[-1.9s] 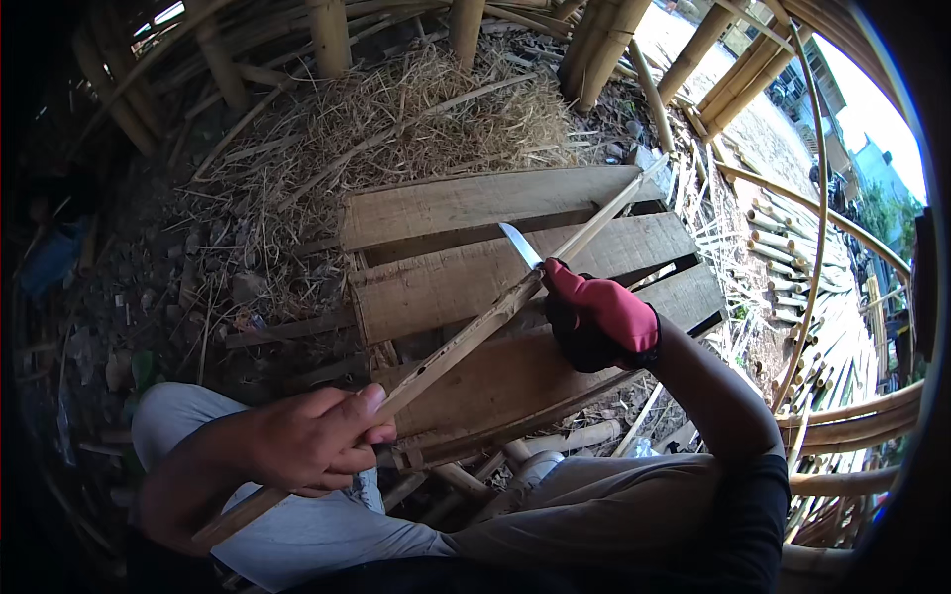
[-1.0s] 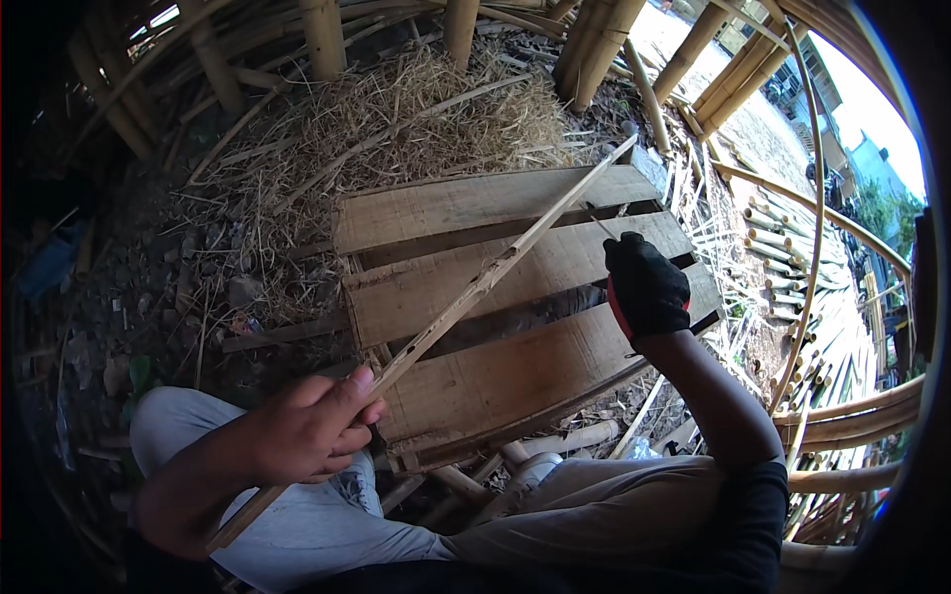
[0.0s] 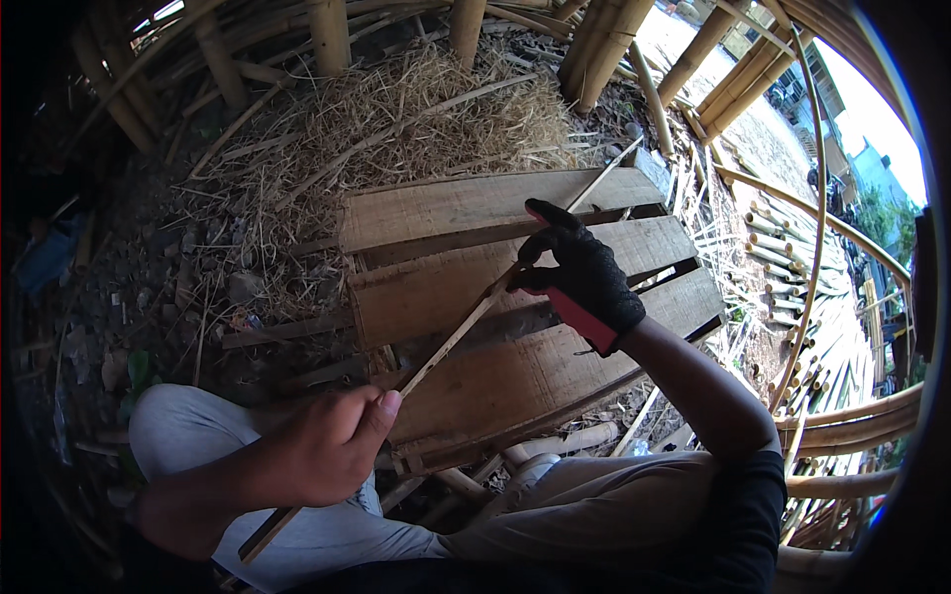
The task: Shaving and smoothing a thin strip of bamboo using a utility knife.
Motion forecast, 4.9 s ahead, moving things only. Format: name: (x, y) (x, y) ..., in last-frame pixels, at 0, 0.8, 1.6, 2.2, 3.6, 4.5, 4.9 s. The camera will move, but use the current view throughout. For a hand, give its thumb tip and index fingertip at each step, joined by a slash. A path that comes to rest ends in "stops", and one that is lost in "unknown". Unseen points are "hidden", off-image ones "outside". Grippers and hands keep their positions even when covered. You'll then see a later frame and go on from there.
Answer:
long thin bamboo strip: (496, 291) (501, 303) (485, 310) (497, 325) (502, 329) (497, 336) (495, 334)
utility knife: hidden hidden (593, 249) (600, 285) (606, 274) (575, 305) (548, 306)
left hand: (394, 395)/(377, 434) (401, 408)/(383, 450) (382, 407)/(366, 444) (415, 357)/(403, 354) (502, 334)/(505, 298) (490, 298)/(493, 290) (493, 303)/(485, 296)
right hand: (522, 280)/(532, 258) (528, 280)/(526, 274) (566, 247)/(593, 228) (613, 289)/(616, 281) (607, 279)/(600, 296) (588, 306)/(589, 301) (561, 306)/(565, 295)

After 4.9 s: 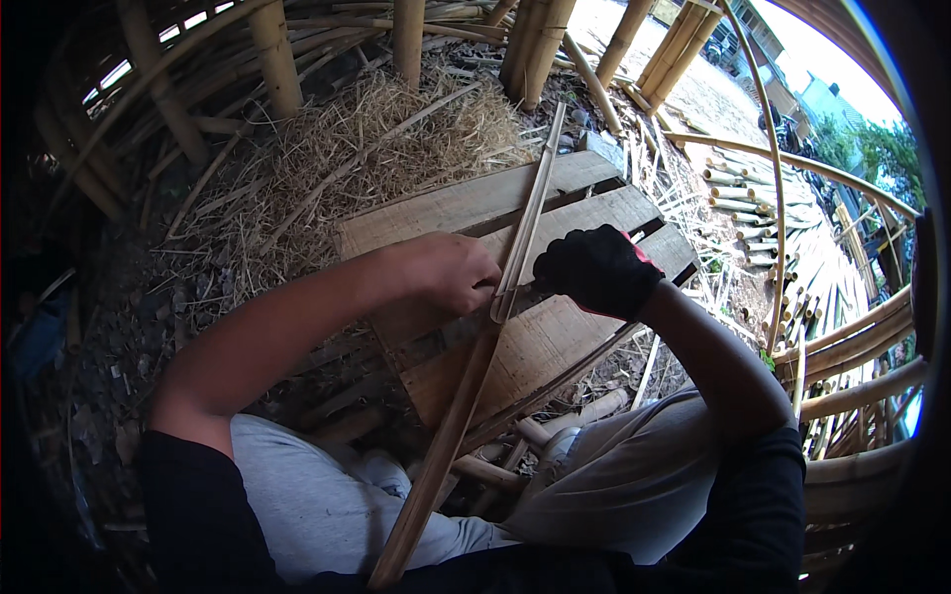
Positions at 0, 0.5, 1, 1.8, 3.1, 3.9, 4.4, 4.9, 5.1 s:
long thin bamboo strip: (496, 316) (480, 322) (474, 305) (478, 309) (456, 207) (493, 285) (500, 267) (504, 271) (502, 287)
utility knife: (536, 285) (524, 294) (514, 290) (542, 250) (532, 198) (554, 249) (579, 211) (574, 203) (573, 211)
left hand: (488, 293)/(478, 289) (464, 305)/(452, 302) (457, 300)/(443, 294) (461, 393)/(420, 379) (447, 388)/(461, 375) (429, 332)/(420, 299) (448, 314)/(440, 315) (488, 300)/(485, 310) (486, 317)/(481, 337)
right hand: (548, 282)/(548, 272) (543, 302)/(538, 295) (533, 299)/(533, 294) (550, 270)/(547, 266) (535, 209)/(543, 207) (540, 269)/(547, 257) (550, 258)/(550, 224) (551, 256)/(549, 227) (540, 271)/(543, 246)

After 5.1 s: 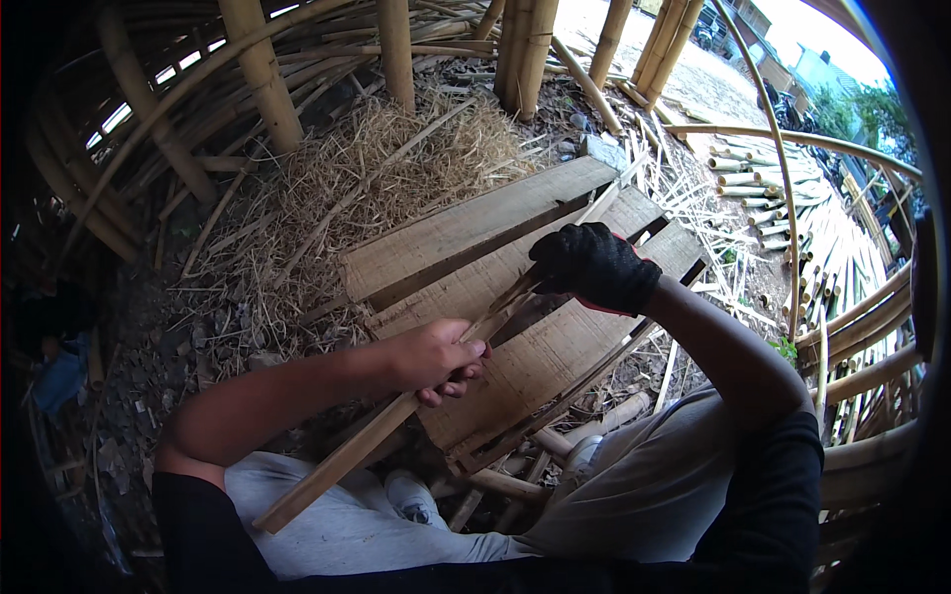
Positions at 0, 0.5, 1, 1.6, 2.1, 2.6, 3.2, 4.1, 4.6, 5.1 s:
long thin bamboo strip: (502, 307) (506, 320) (498, 322) (502, 322) (504, 327) (502, 326) (499, 311) (498, 308) (499, 330) (501, 314)
utility knife: (572, 220) (570, 239) (514, 289) (523, 294) (527, 296) (524, 295) (525, 280) (539, 270) (525, 303) (533, 278)
left hand: (490, 337)/(488, 357) (472, 338)/(493, 369) (470, 345)/(468, 388) (476, 340)/(469, 382) (481, 339)/(473, 380) (483, 337)/(474, 379) (480, 328)/(471, 367) (473, 324)/(469, 369) (483, 351)/(464, 393) (480, 329)/(477, 374)
right hand: (543, 286)/(544, 260) (572, 235)/(580, 266) (532, 272)/(555, 309) (536, 273)/(556, 317) (544, 275)/(566, 318) (545, 275)/(565, 319) (538, 293)/(549, 296) (552, 290)/(547, 284) (546, 327)/(541, 316) (557, 298)/(553, 286)

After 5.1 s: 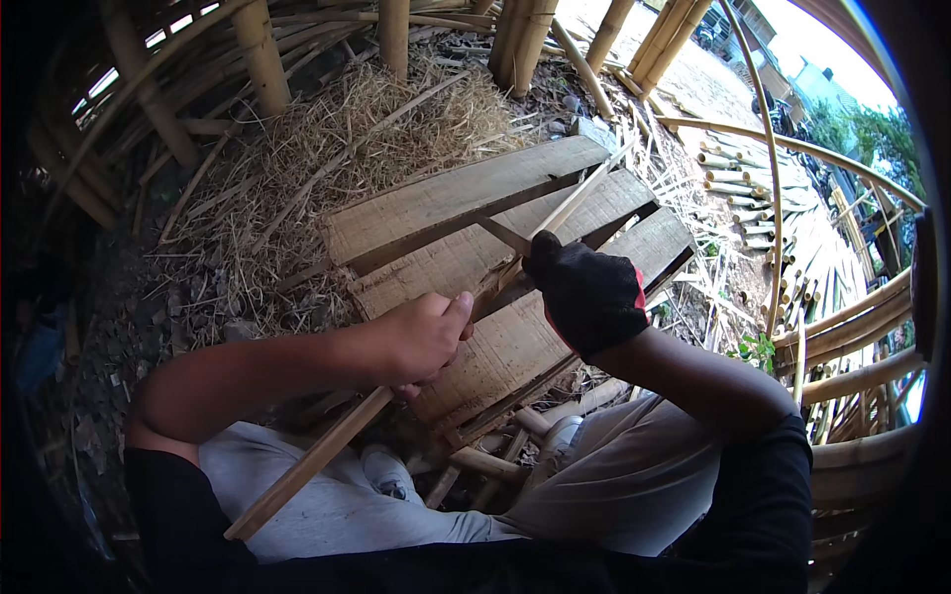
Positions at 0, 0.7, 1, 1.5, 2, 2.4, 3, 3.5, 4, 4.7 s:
utility knife: (528, 248) (539, 228) (531, 231) (514, 240) (519, 250) (513, 280) (530, 295) (528, 301) (524, 301) (573, 184)
left hand: (473, 296)/(466, 343) (473, 293)/(468, 342) (470, 297)/(465, 344) (468, 306)/(456, 350) (474, 312)/(457, 354) (483, 332)/(468, 355) (487, 317)/(469, 359) (478, 317)/(461, 360) (475, 318)/(453, 362) (470, 299)/(462, 347)
right hand: (551, 270)/(547, 257) (542, 252)/(545, 246) (520, 267)/(534, 243) (504, 278)/(515, 270) (512, 275)/(519, 257) (533, 281)/(522, 264) (540, 285)/(526, 268) (535, 291)/(526, 274) (529, 295)/(516, 279) (553, 212)/(552, 203)

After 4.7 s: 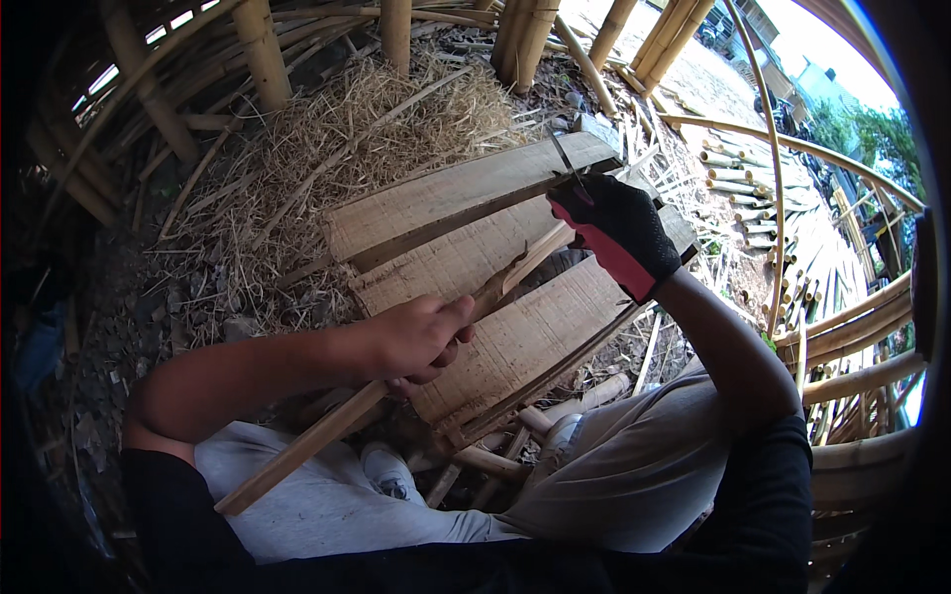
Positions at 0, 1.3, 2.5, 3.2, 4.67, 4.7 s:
long thin bamboo strip: (498, 285) (482, 300) (489, 286) (523, 253) (509, 243) (506, 236)
utility knife: (576, 181) (515, 268) (522, 259) (537, 217) (542, 219) (569, 183)
left hand: (472, 298)/(464, 345) (448, 313)/(445, 349) (444, 309)/(444, 345) (437, 309)/(437, 374) (388, 319)/(383, 364) (387, 319)/(382, 363)
right hand: (556, 210)/(554, 201) (540, 261)/(544, 285) (543, 241)/(542, 279) (540, 221)/(545, 229) (586, 183)/(590, 219) (595, 171)/(597, 208)

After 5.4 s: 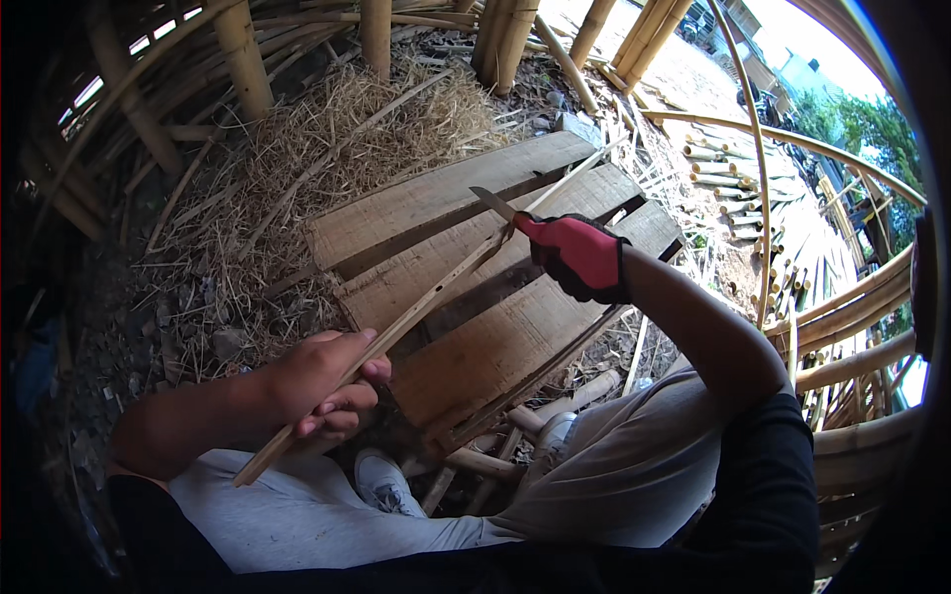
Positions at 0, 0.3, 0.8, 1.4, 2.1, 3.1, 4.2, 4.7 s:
long thin bamboo strip: (492, 244) (495, 233) (492, 219) (489, 249) (491, 244) (485, 243) hidden (486, 242)
utility knife: (516, 218) (578, 166) (557, 184) (518, 221) (519, 217) (544, 202) (557, 219) (547, 214)
left hand: (369, 329)/(364, 371) (374, 318)/(367, 364) (375, 309)/(370, 355) (378, 336)/(370, 382) (354, 318)/(345, 370) (362, 316)/(353, 360) unknown
right hand: (548, 184)/(560, 229) (573, 180)/(574, 222) (546, 190)/(551, 235) (524, 219)/(539, 261) (530, 223)/(553, 256) (553, 217)/(569, 224) (565, 227)/(593, 231) (554, 221)/(587, 230)

